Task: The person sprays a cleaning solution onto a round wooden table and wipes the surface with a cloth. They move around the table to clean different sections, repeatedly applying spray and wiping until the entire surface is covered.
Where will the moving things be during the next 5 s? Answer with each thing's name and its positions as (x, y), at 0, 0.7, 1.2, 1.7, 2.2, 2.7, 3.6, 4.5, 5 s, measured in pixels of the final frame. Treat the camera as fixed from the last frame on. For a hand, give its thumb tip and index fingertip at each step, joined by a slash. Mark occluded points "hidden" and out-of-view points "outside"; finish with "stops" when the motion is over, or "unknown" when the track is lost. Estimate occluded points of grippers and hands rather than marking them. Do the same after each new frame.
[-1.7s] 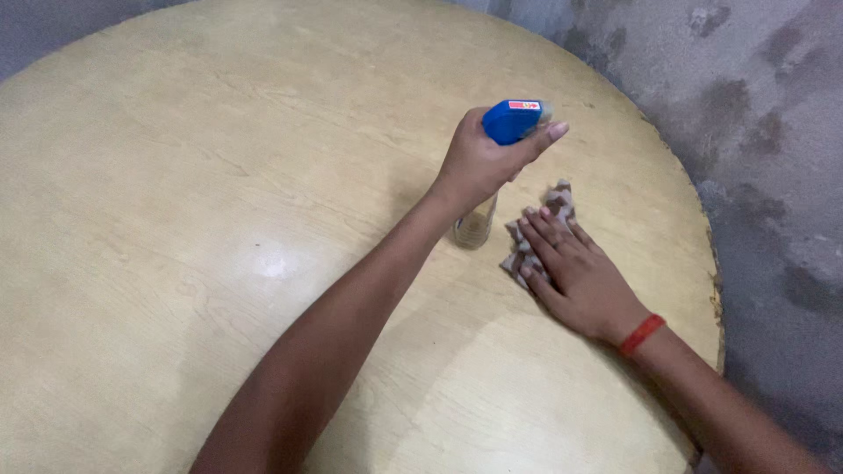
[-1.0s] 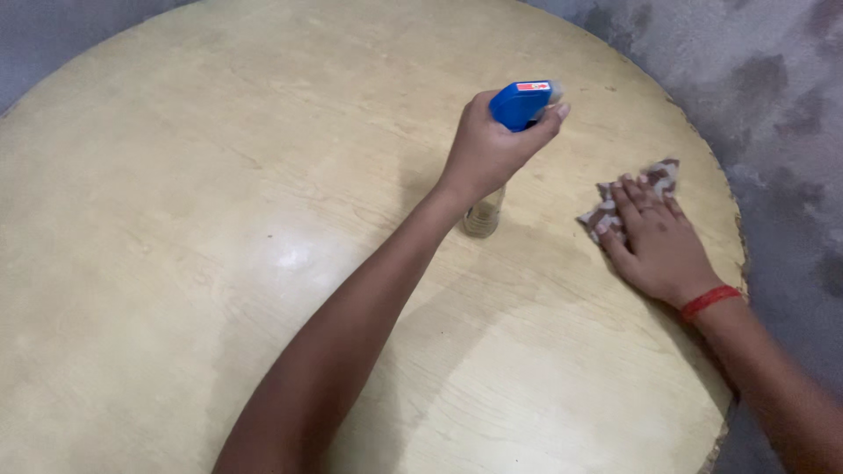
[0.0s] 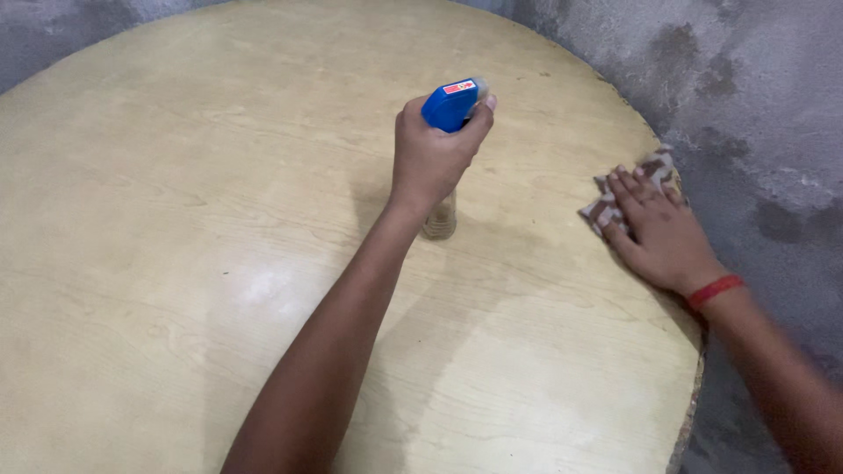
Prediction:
clear spray bottle with blue trigger head: (445, 155) (298, 198) (219, 222) (194, 245) (98, 275) (142, 257) (73, 275) outside outside
brown and white patterned cloth: (630, 194) (446, 134) (381, 249) (273, 205) (242, 192) (296, 223) (313, 237) (206, 321) (47, 321)
left hand: (491, 98)/(482, 128) (331, 132)/(329, 164) (249, 153)/(251, 178) (228, 176)/(225, 205) (55, 190)/(71, 225) (173, 174)/(163, 202) (111, 202)/(50, 183) outside outside
right hand: (606, 219)/(614, 172) (427, 150)/(429, 117) (386, 286)/(362, 230) (262, 254)/(245, 210) (228, 216)/(226, 172) (296, 259)/(279, 212) (312, 271)/(292, 226) (226, 372)/(191, 317) (36, 380)/(17, 318)

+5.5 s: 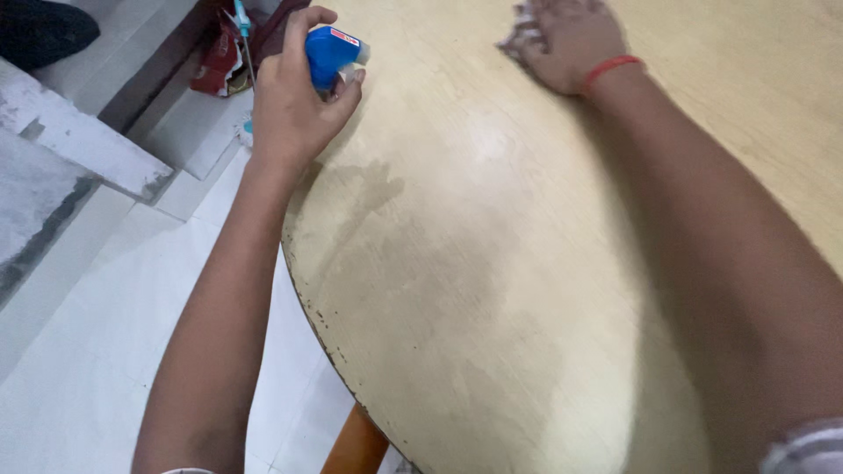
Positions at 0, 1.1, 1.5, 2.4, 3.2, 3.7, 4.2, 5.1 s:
clear spray bottle with blue trigger head: (324, 92) (235, 97) (238, 98) (247, 101) (305, 71) (363, 84) (427, 52) (551, 60)
brown and white patterned cloth: (529, 29) (426, 33) (699, 14) (351, 98) (608, 71) (482, 85) (802, 62) (700, 57)
left hand: (353, 77)/(327, 20) (228, 30)/(200, 36) (228, 29)/(208, 48) (238, 28)/(221, 50) outside/(318, 30) (381, 6)/(380, 34) outside/(454, 7) outside
right hand: (523, 36)/outside (406, 60)/(415, 18) (661, 39)/outside (343, 133)/(333, 94) (582, 112)/(593, 59) (455, 118)/(469, 72) (749, 86)/(788, 36) (661, 78)/(696, 37)

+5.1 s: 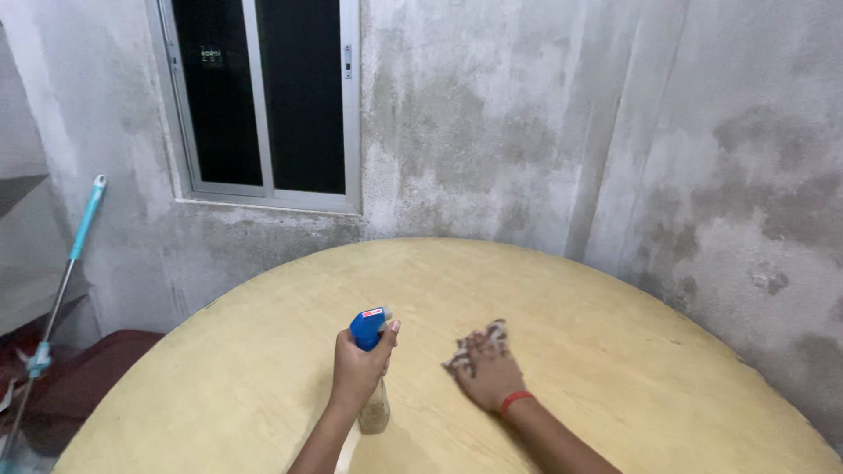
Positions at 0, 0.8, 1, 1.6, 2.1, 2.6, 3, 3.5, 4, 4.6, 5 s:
clear spray bottle with blue trigger head: (371, 371) (388, 365) (426, 365) (420, 363) (435, 373) (421, 354) (391, 351) (397, 350) (390, 354) (401, 353) (395, 363)
brown and white patterned cloth: (477, 349) (472, 430) (474, 428) (578, 387) (504, 404) (472, 423) (525, 335) outside (524, 319) outside (512, 431)
left hand: (396, 324)/(393, 333) (430, 333)/(424, 327) (476, 371)/(459, 356) (470, 354)/(443, 353) (486, 374)/(468, 363) (465, 330)/(446, 334) (415, 315)/(409, 318) (422, 316)/(416, 311) (416, 319)/(406, 325) (428, 321)/(423, 326) (422, 332)/(422, 321)
right hand: (458, 364)/(472, 335) (468, 473)/(468, 418) (467, 467)/(459, 418) (554, 404)/(569, 370) (495, 436)/(490, 392) (477, 466)/(455, 417) (510, 351)/(513, 322) outside/(542, 452) (504, 332)/(508, 317) outside/(703, 455) (507, 473)/(495, 410)

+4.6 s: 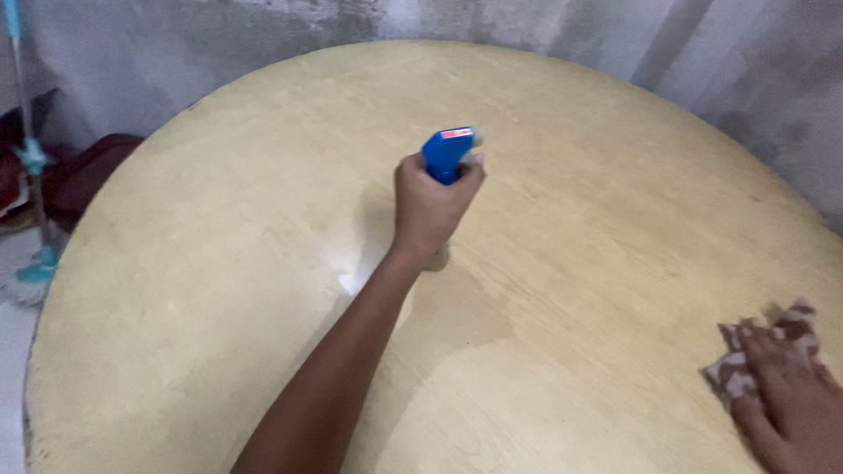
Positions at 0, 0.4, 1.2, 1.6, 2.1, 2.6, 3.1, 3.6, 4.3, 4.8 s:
clear spray bottle with blue trigger head: (440, 198) (432, 208) (440, 224) (422, 235) (379, 262) (350, 235) (325, 218) (339, 224) (319, 236) (331, 249)
brown and white patterned cloth: (761, 353) (554, 290) (773, 274) (566, 331) (567, 219) (618, 217) (540, 219) (465, 240) (521, 199) (463, 299)
left hand: (479, 158)/(470, 165) (471, 172)/(468, 159) (508, 204)/(500, 176) (497, 225)/(454, 223) (458, 277)/(417, 258) (434, 227)/(392, 234) (390, 199)/(363, 209) (406, 214)/(362, 234) (398, 237)/(358, 233) (405, 240)/(364, 243)
right hand: (729, 382)/(752, 325) (544, 330)/(536, 269) (738, 289)/(764, 253) (561, 387)/(552, 303) (539, 236)/(556, 199) (582, 221)/(607, 202) (515, 242)/(518, 207) (457, 282)/(441, 236) (508, 222)/(510, 189) (457, 349)/(444, 291)

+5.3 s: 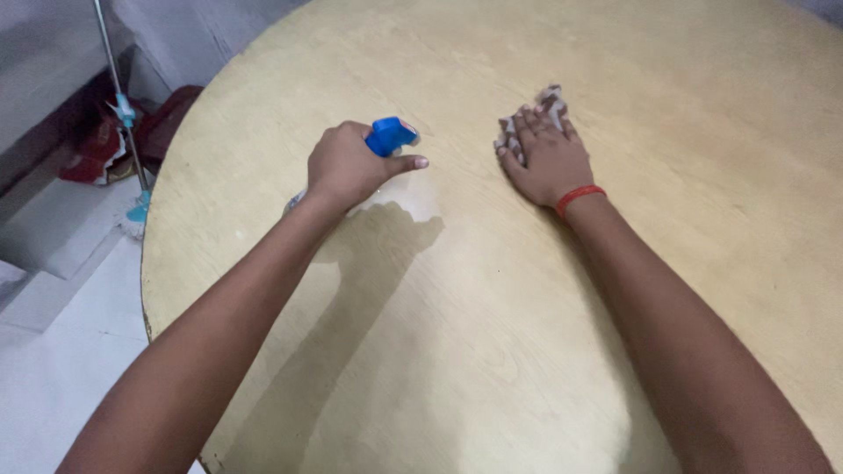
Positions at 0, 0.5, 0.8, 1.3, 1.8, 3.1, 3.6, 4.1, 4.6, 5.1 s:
clear spray bottle with blue trigger head: (346, 169) (350, 156) (326, 174) (319, 162) (292, 173) (164, 235) (169, 228) (191, 147) (246, 145) (248, 127)
brown and white patterned cloth: (531, 126) (459, 181) (404, 142) (569, 169) (348, 193) (312, 177) (278, 210) (539, 89) (525, 121) (452, 100)
left hand: (425, 167)/(382, 168) (413, 151)/(376, 158) (403, 156)/(371, 163) (377, 135)/(357, 129) (346, 137)/(327, 138) (227, 202)/(189, 210) (217, 196)/(185, 206) (240, 132)/(212, 136) (308, 136)/(291, 133) (324, 118)/(281, 113)
right hand: (502, 150)/(518, 111) (442, 224)/(444, 173) (382, 187)/(395, 174) (551, 209)/(560, 160) (339, 230)/(325, 188) (283, 215)/(290, 171) (267, 245)/(264, 203) (524, 113)/(529, 76) (509, 155)/(517, 116) (450, 126)/(437, 90)

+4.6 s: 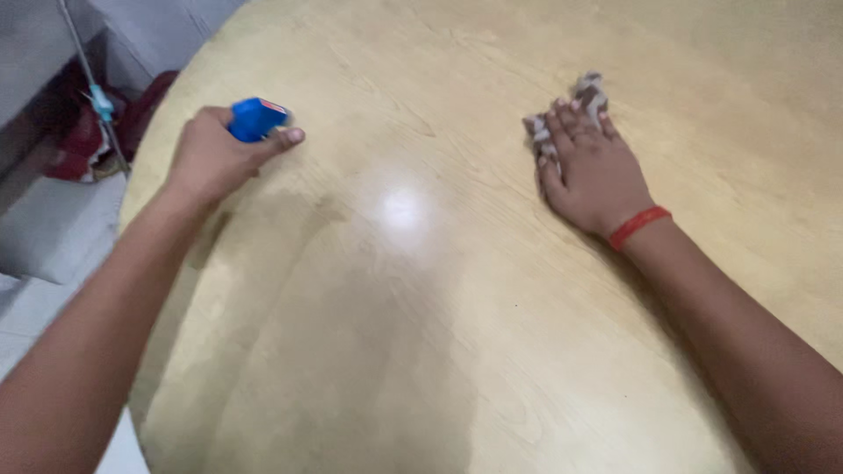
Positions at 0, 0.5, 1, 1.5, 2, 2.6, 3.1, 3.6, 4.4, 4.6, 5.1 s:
clear spray bottle with blue trigger head: (227, 155) (228, 131) (242, 53) (282, 77) (344, 175) (331, 144) (294, 98) (307, 139) (247, 137) (251, 147) (250, 163)
brown and white patterned cloth: (566, 118) (479, 94) (473, 65) (527, 105) (467, 153) (434, 232) (539, 19) (451, 199) (427, 194) (353, 178) (564, 49)
left hand: (301, 142)/(282, 137) (321, 118)/(269, 111) (331, 39)/(299, 36) (367, 54)/(331, 61) (433, 171)/(396, 169) (386, 125)/(359, 135) (353, 82)/(331, 81) (352, 117)/(334, 124) (293, 125)/(274, 99) (297, 133)/(287, 122) (301, 145)/(276, 171)
right hand: (546, 161)/(556, 111) (475, 128)/(459, 81) (475, 112)/(450, 68) (485, 163)/(498, 97) (452, 204)/(456, 153) (415, 278)/(419, 229) (517, 59)/(537, 13) (428, 245)/(442, 193) (402, 236)/(413, 182) (343, 224)/(334, 171) (532, 79)/(563, 40)

